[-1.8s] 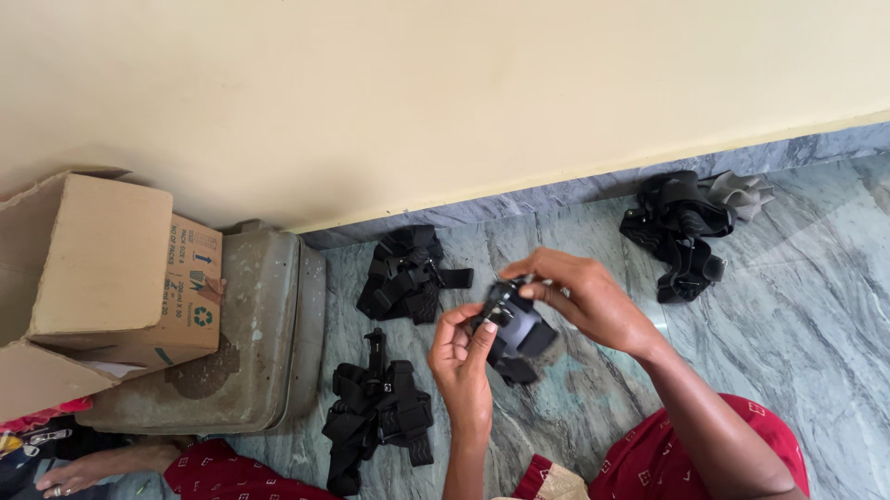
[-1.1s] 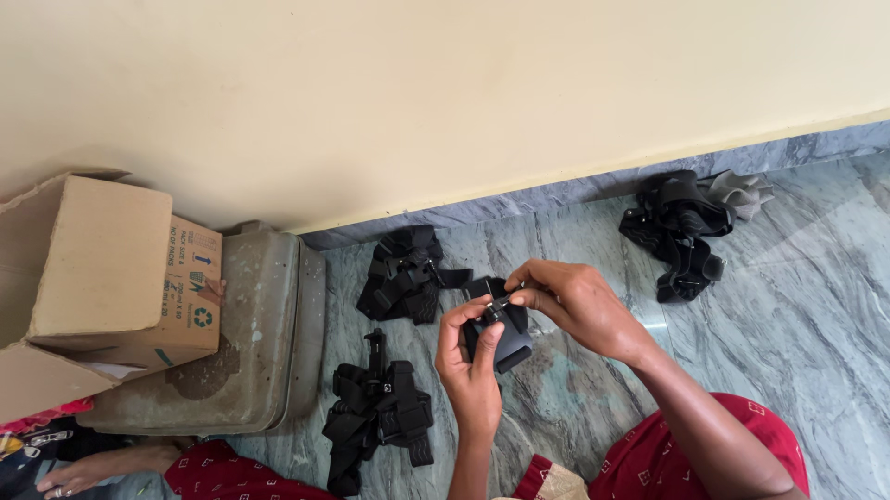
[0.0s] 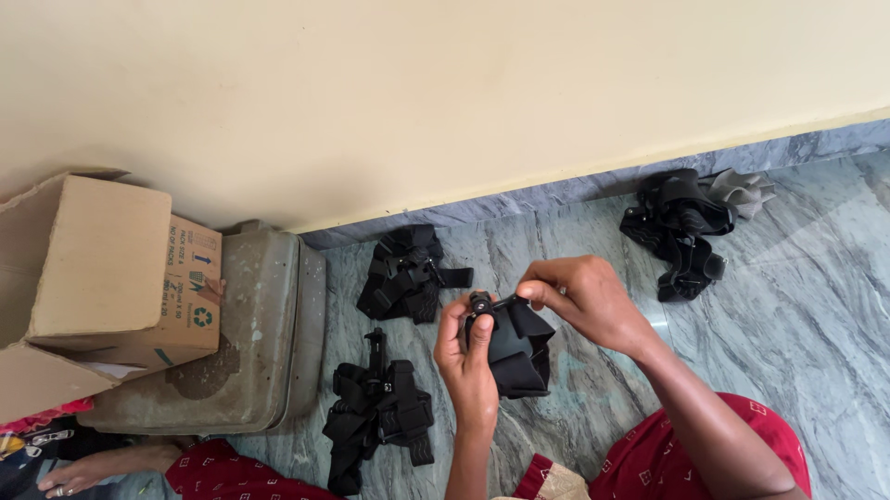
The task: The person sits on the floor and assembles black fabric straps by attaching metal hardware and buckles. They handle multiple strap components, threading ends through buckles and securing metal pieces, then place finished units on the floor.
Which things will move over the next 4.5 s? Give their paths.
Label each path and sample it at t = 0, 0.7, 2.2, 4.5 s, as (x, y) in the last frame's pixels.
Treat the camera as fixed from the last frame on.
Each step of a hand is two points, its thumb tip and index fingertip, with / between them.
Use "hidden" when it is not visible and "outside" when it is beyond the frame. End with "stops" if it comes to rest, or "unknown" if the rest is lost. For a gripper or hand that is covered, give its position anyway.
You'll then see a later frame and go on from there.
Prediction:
black head strap with camera mount: (513, 350) (513, 352) (514, 353) (532, 357)
black thumb screw: (512, 299) (511, 302) (520, 296) (595, 278)
small black mount adapter: (480, 303) (482, 305) (478, 306) (568, 285)
left hand: (484, 315)/(482, 301) (489, 315)/(486, 303) (486, 316)/(484, 303) outside
right hand: (516, 299)/(517, 280) (516, 308)/(516, 290) (530, 306)/(526, 288) (557, 320)/(558, 303)

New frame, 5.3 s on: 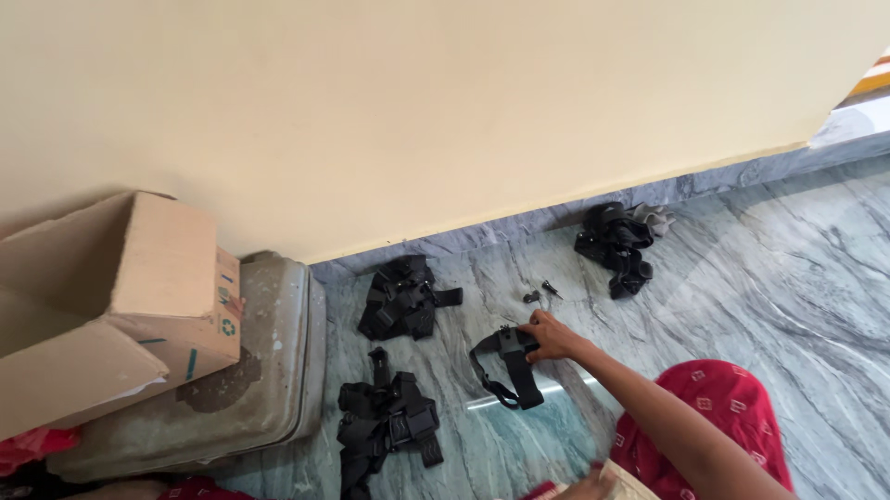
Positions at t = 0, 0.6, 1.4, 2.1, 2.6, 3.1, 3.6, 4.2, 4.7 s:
black head strap with camera mount: (508, 364) (509, 361) (522, 356) (537, 337) (563, 316) (554, 301) (551, 301) (559, 314) (567, 332)
small black mount adapter: (531, 296) (531, 296) (531, 296) (520, 274) (559, 291) (551, 299) (553, 297) (516, 289) (512, 296)
left hand: (619, 472)/(618, 478) (595, 468)/(594, 475) (512, 344)/(484, 326) (523, 332)/(511, 319) (549, 308)/(537, 289) (546, 306)/(535, 283) (544, 306)/(533, 284) (536, 300)/(525, 291) (522, 313)/(527, 303)
right hand: (528, 360)/(518, 325) (522, 328)/(526, 323) (512, 335)/(501, 325) (522, 283)/(518, 272) (570, 300)/(557, 280) (561, 310)/(552, 287) (561, 308)/(555, 286) (560, 235)/(552, 229) (539, 295)/(538, 286)

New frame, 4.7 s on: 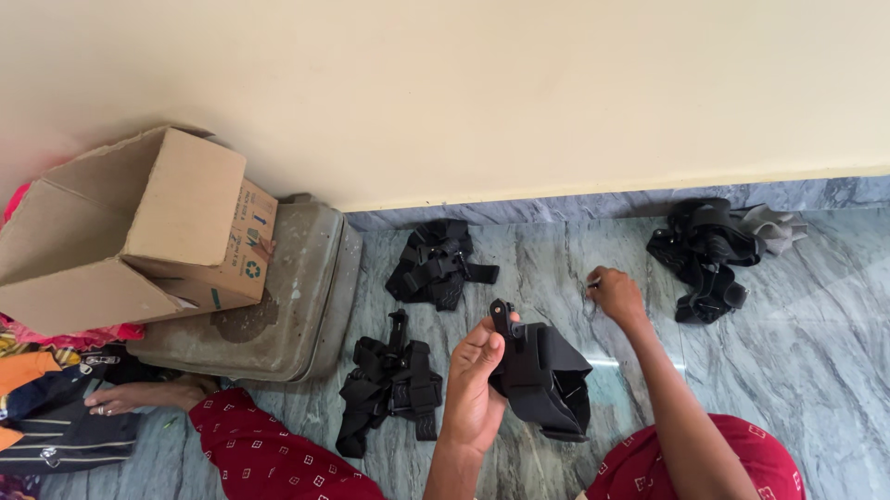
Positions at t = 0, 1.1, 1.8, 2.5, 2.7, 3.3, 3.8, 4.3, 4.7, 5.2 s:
black head strap with camera mount: (540, 378) (563, 405) (557, 397) (542, 372) stops
black thumb screw: (592, 285) (584, 330) (565, 342) (538, 321) (534, 316) (544, 315) stops
small black mount adapter: (499, 311) (527, 337) (520, 331) (490, 312) (495, 311) (509, 313) stops
left hand: (498, 338)/(513, 325) (513, 351)/(538, 356) (509, 347)/(531, 347) (491, 331)/(507, 319) (497, 330)/(508, 320) (514, 333)/(519, 326) (511, 333)/(516, 325) (516, 333)/(522, 326) stops
right hand: (589, 288)/(591, 278) (578, 337)/(584, 309) (555, 357)/(568, 330) (535, 343)/(538, 307) (539, 325)/(547, 307) (547, 321)/(552, 301) (555, 335)/(556, 300) (552, 328)/(555, 303) (555, 335)/(555, 302) (561, 330)/(559, 306)

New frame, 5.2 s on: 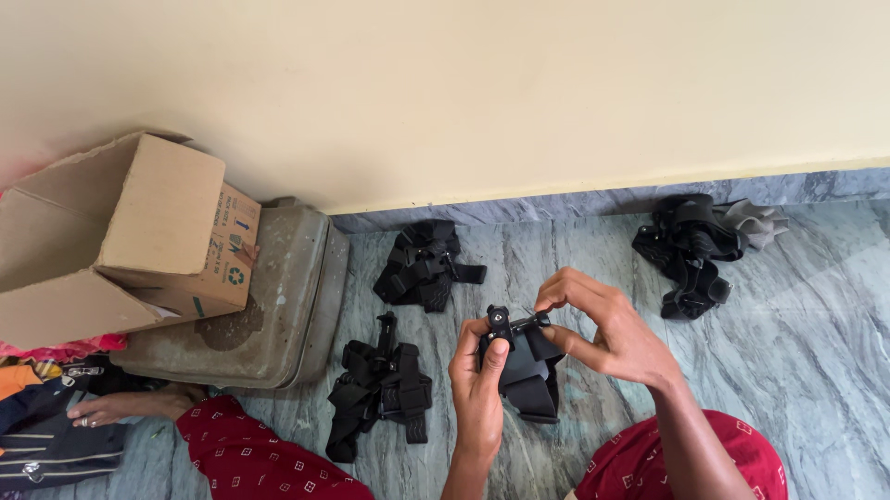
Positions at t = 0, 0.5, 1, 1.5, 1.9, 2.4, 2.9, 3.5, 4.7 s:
black head strap with camera mount: (526, 369) (526, 369) (523, 365) (525, 364) (522, 364) (523, 364) (513, 357) (527, 330) (504, 310)
black thumb screw: (531, 321) (532, 325) (529, 321) (529, 318) (525, 317) (532, 323) (476, 296) (497, 298) (475, 270)
small black mount adapter: (498, 317) (500, 319) (497, 318) (497, 316) (492, 314) (502, 329) (454, 316) (494, 333) hidden
left hand: (502, 337)/(509, 333) (503, 341)/(510, 335) (502, 339)/(506, 332) (504, 337)/(507, 329) (496, 335)/(502, 326) (518, 345)/(503, 343) (478, 323)/(468, 315) (477, 351)/(476, 314) (488, 299)/(456, 260)
right hand: (545, 333)/(544, 308) (543, 329)/(546, 314) (545, 329)/(546, 310) (546, 333)/(543, 305) (537, 328)/(540, 309) (539, 317)/(553, 318) (549, 313)/(548, 326) (539, 298)/(532, 314) (529, 349)/(515, 287)

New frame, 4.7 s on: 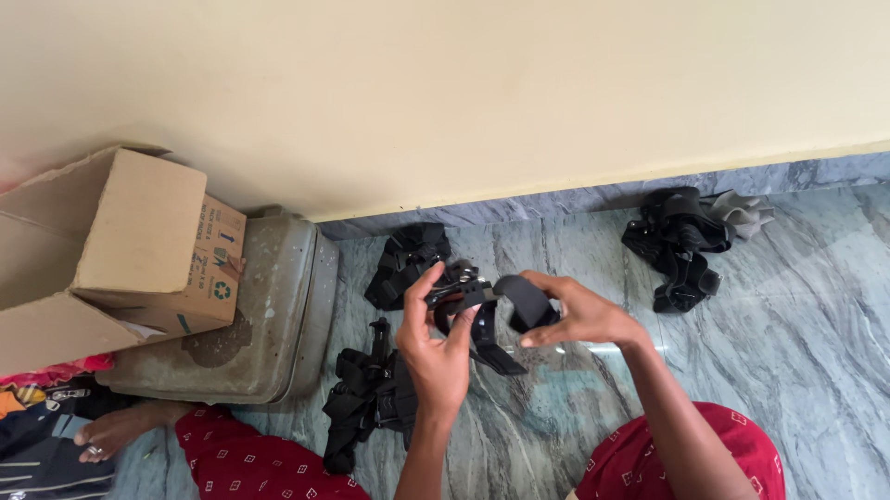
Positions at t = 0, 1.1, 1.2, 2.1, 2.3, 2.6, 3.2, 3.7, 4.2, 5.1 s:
black head strap with camera mount: (494, 312) (522, 305) (521, 307) (503, 307) (510, 326) (529, 318) (504, 332) (474, 311) (503, 303) (512, 328)
left hand: (477, 302)/(442, 264) (526, 373)/(496, 322) (509, 356)/(487, 317) (463, 340)/(462, 334) (467, 339)/(470, 335) (503, 348)/(500, 340) (481, 336)/(481, 338) (468, 332)/(471, 332) (456, 335)/(448, 314) (502, 338)/(491, 331)
right hand: (520, 350)/(505, 289) (535, 263)/(522, 278) (538, 261)/(524, 274) (531, 278)/(532, 286) (533, 275)/(535, 293) (520, 291)/(517, 297) (519, 280)/(526, 282) (497, 305)/(500, 308) (521, 287)/(516, 262) (512, 332)/(519, 327)

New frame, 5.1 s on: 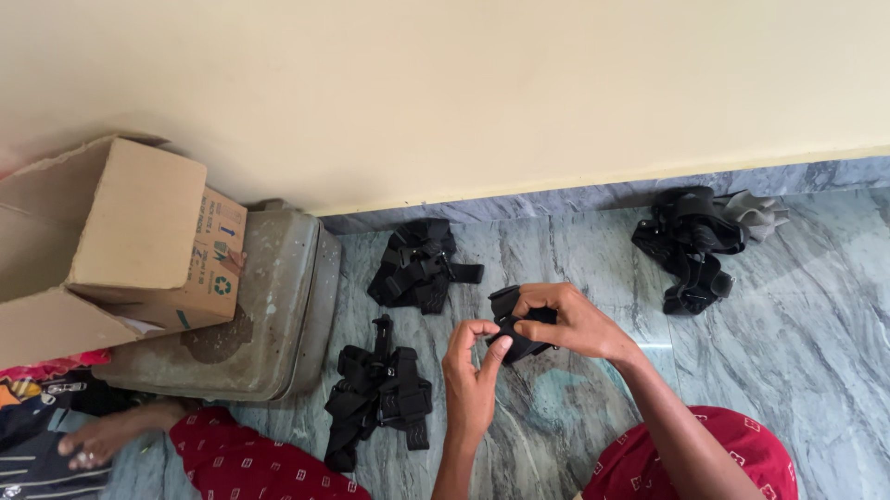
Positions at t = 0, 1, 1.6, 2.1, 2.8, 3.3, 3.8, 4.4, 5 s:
black head strap with camera mount: (519, 326) (522, 320) (527, 329) (518, 321) (524, 321) (483, 304) (499, 304) (500, 325) (499, 324)
left hand: (508, 336)/(497, 329) (491, 332)/(495, 328) (504, 333)/(505, 342) (506, 335)/(507, 340) (527, 340)/(522, 329) (501, 321)/(498, 311) (494, 339)/(492, 340) (494, 329)/(468, 297) (496, 327)/(472, 296)
right hand: (519, 330)/(526, 325) (536, 302)/(517, 285) (528, 305)/(517, 293) (517, 309)/(514, 305) (515, 308)/(510, 292) (512, 315)/(517, 306) (516, 302)/(517, 305) (520, 329)/(501, 299) (517, 326)/(509, 283)

